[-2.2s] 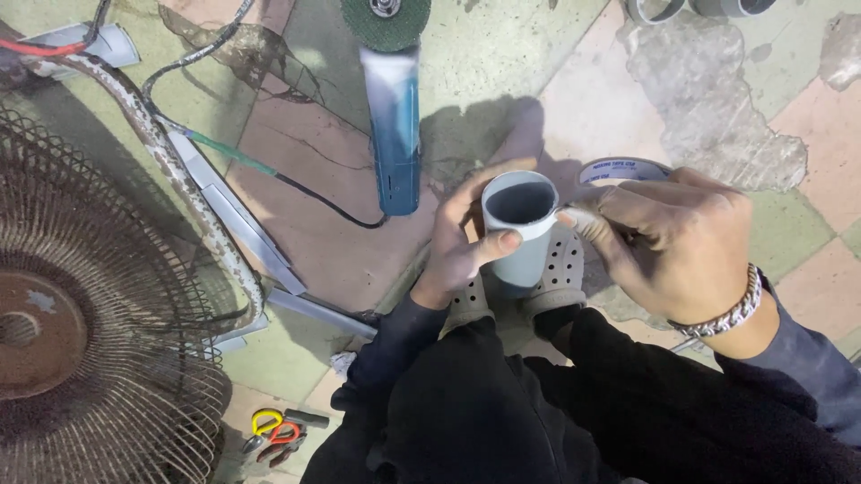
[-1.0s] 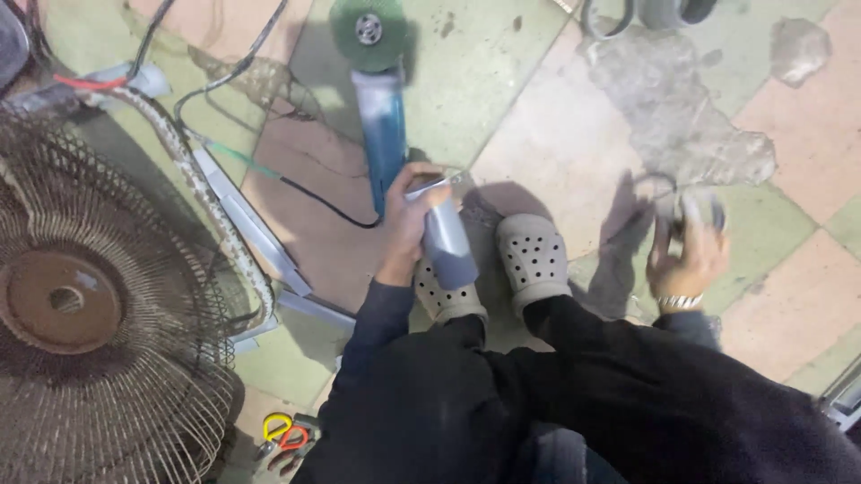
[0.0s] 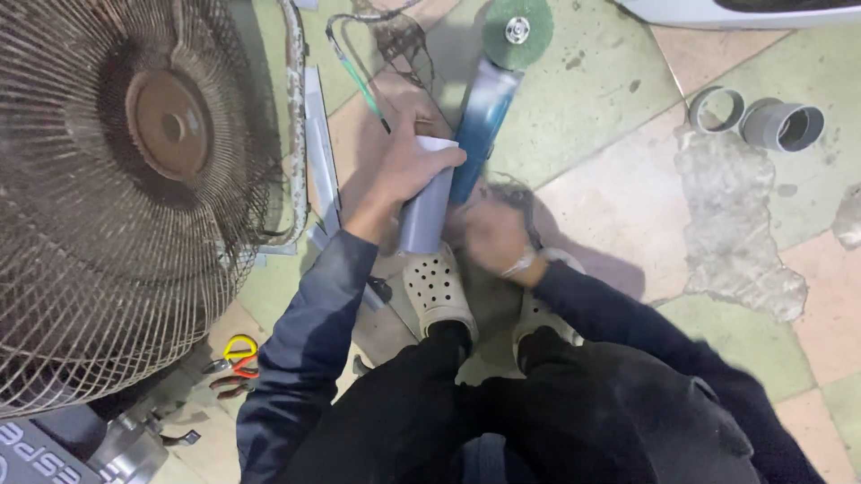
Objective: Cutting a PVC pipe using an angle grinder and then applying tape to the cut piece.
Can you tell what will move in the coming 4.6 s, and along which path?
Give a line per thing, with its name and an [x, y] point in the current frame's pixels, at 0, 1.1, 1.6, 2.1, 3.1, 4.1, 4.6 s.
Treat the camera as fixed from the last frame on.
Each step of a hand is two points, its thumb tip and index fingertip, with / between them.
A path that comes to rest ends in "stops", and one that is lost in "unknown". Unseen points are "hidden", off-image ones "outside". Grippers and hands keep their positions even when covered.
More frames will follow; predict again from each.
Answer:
gray PVC pipe: [428, 198] [497, 156] [565, 170] [565, 170] [572, 136] [570, 141] [571, 143]
blue angle grinder: [490, 101] [585, 182] [632, 186] [637, 170] [654, 204] [643, 208] [644, 208]
left hand: [470, 157]/[438, 122] [520, 135]/[504, 78] [549, 261]/[585, 224] [574, 253]/[578, 213] [551, 152]/[565, 111] stops
right hand: [468, 223]/[462, 223] [560, 206]/[587, 158] [615, 195]/[616, 177] [608, 184]/[622, 167] [630, 233]/[651, 207] [620, 237]/[643, 214] [621, 235]/[643, 212]

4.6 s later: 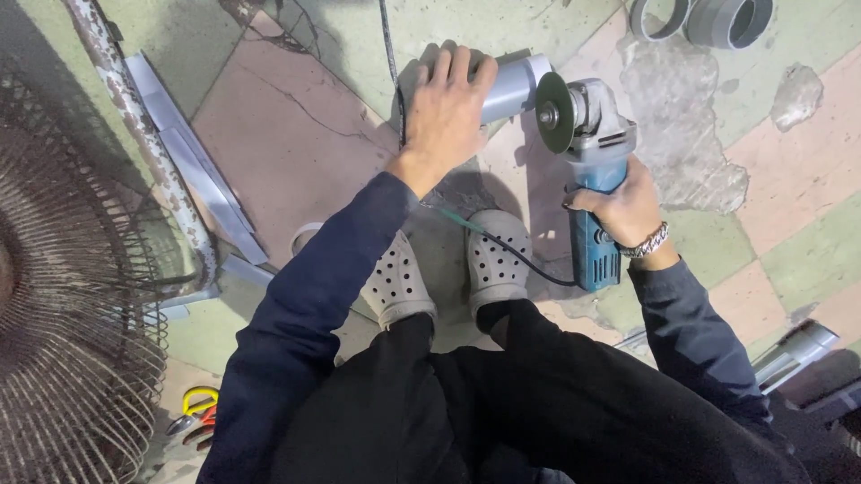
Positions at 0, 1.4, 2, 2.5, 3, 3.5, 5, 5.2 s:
gray PVC pipe: [500, 91] [503, 94] [509, 112] [503, 95] stops
blue angle grinder: [597, 172] [594, 159] [619, 162] [594, 190] [591, 188] [589, 185] [588, 173] [588, 170]
left hand: [482, 111]/[484, 58] [468, 116]/[483, 65] [495, 155]/[492, 77] [476, 126]/[489, 63] stops
right hand: [573, 202]/[593, 165] [573, 188]/[590, 155] [596, 194]/[605, 165] [571, 221]/[590, 187] [568, 218]/[588, 183] [568, 216]/[587, 181] [566, 203]/[582, 169] [567, 200]/[582, 166]

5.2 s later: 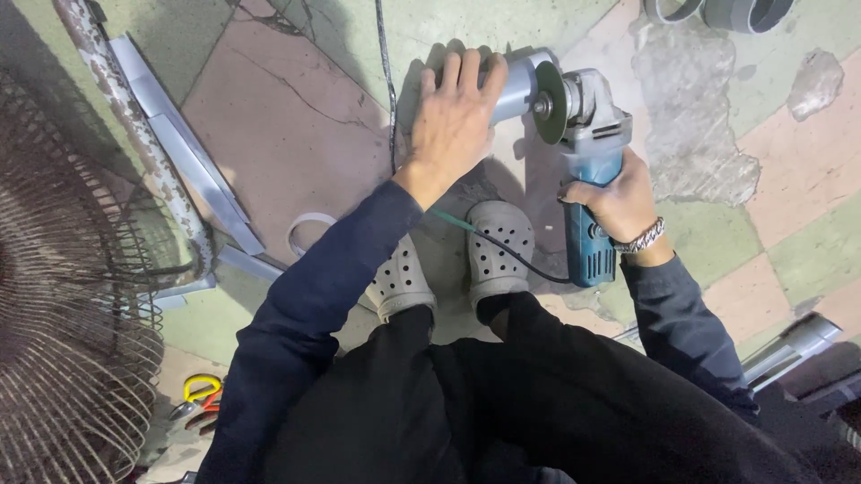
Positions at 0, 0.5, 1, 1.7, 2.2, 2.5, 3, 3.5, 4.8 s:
blue angle grinder: [592, 164] [595, 157] [613, 161] [592, 179] [591, 178] [591, 175] [590, 171] [592, 161] [603, 167]
left hand: [475, 113]/[493, 56] [473, 107]/[494, 55] [474, 105]/[495, 58] [481, 112]/[489, 48] [480, 115]/[487, 47] [478, 111]/[487, 48] [477, 112]/[486, 49] [470, 108]/[488, 55] [477, 121]/[481, 42]
right hand: [569, 195]/[586, 160] [572, 187]/[588, 152] [587, 194]/[603, 166] [567, 211]/[586, 174] [565, 210]/[585, 176] [565, 206]/[583, 173] [566, 203]/[583, 169] [569, 192]/[584, 156] [571, 202]/[595, 158]

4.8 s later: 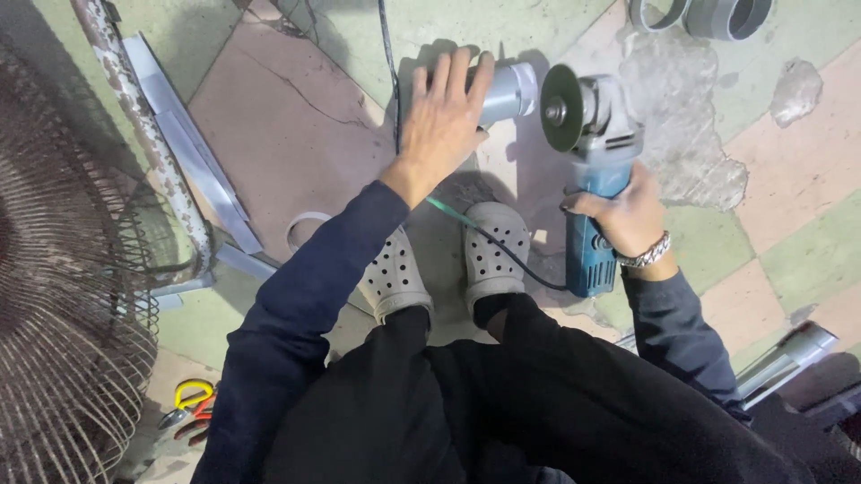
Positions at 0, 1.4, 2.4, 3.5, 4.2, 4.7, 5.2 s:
gray PVC pipe: [496, 94] [493, 97] [492, 100] [488, 104] [604, 91] stops
blue angle grinder: [601, 172] [583, 180] [584, 166] [584, 165] [606, 195] [605, 201] [598, 201]
taped PVC ring: hidden hidden hidden hidden [475, 187] [505, 127] [511, 120]
left hand: [479, 129]/[483, 53] [479, 123]/[485, 62] [481, 132]/[488, 69] [474, 120]/[491, 73] [482, 206]/[479, 166] [508, 147]/[526, 121] [497, 142]/[515, 122]
right hand: [571, 206]/[593, 164] [563, 211]/[581, 174] [561, 198]/[577, 161] [560, 196]/[575, 163] [577, 213]/[592, 197] [578, 222]/[590, 205] [568, 223]/[579, 208]

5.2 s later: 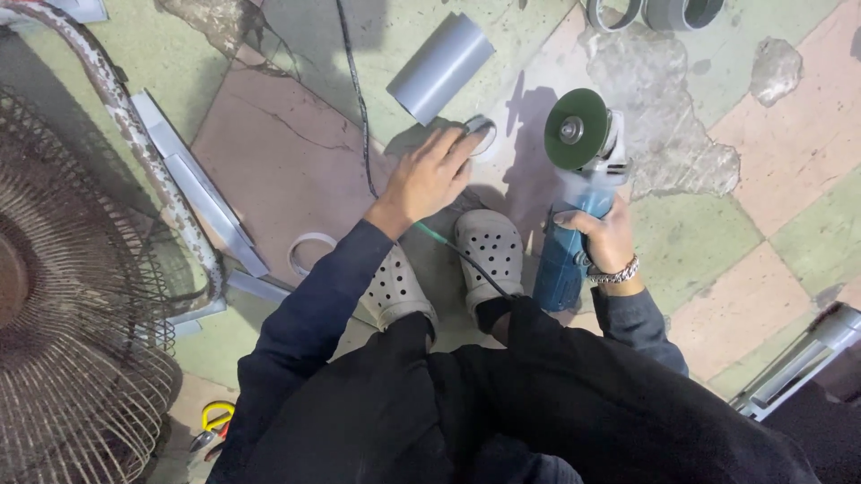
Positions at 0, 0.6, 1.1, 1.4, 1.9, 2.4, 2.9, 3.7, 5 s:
blue angle grinder: [581, 199] [582, 205] [572, 195] [563, 193] [565, 196] [555, 194] [544, 193] [539, 187] [623, 224]
taped PVC ring: [478, 134] [491, 159] [493, 128] [446, 135] [442, 117] [468, 117] [464, 118] [462, 121] [452, 72]
taped PVC ring: [615, 11] [615, 11] [615, 11] [615, 11] [615, 11] [615, 11] [615, 11] [615, 11] [607, 37]
left hand: [469, 156]/[480, 135] [490, 183]/[471, 169] [490, 133]/[492, 113] [464, 125]/[465, 105] [443, 130]/[439, 110] [468, 135]/[462, 109] [465, 135]/[462, 112] [464, 136]/[461, 112] [585, 57]/[607, 37]
right hand: [555, 224]/[565, 208] [555, 232]/[569, 209] [543, 222]/[557, 202] [542, 219]/[552, 188] [548, 223]/[557, 187] [528, 220]/[548, 189] [524, 215]/[538, 186] [516, 212]/[535, 183] [612, 238]/[608, 229]

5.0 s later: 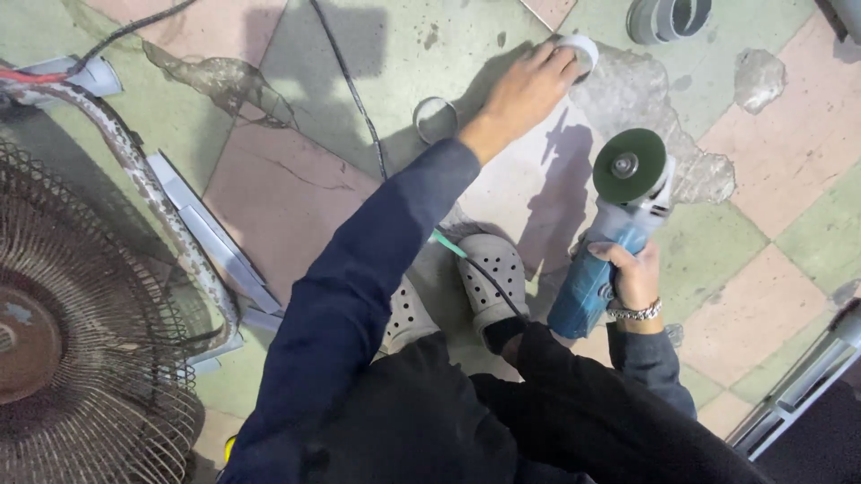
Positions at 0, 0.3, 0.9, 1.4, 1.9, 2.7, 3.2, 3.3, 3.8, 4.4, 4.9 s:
blue angle grinder: [613, 235] [598, 223] [563, 219] [558, 219] [556, 219] [584, 214] [637, 251] [641, 255] [575, 221] [552, 211] [549, 210]
taped PVC ring: [576, 58] [529, 101] [488, 144] [485, 148] [487, 148] [475, 121] [444, 46] stops
taped PVC ring: [646, 21] [646, 21] [646, 21] [646, 21] [646, 21] [646, 21] [676, 35] [682, 38] [495, 132] [486, 135] [487, 135]
left hand: [558, 78]/[576, 58] [515, 120]/[523, 112] [482, 157]/[480, 137] [478, 158]/[478, 142] [478, 160]/[478, 142] [483, 144]/[482, 139] unknown
right hand: [605, 250]/[600, 241] [588, 242]/[585, 235] [536, 244]/[554, 216] [535, 244]/[554, 216] [531, 242]/[550, 216] [555, 237]/[571, 218] [625, 265]/[630, 246] [627, 270]/[631, 250] [549, 248]/[568, 219] [530, 237]/[550, 207] [528, 235]/[547, 208]

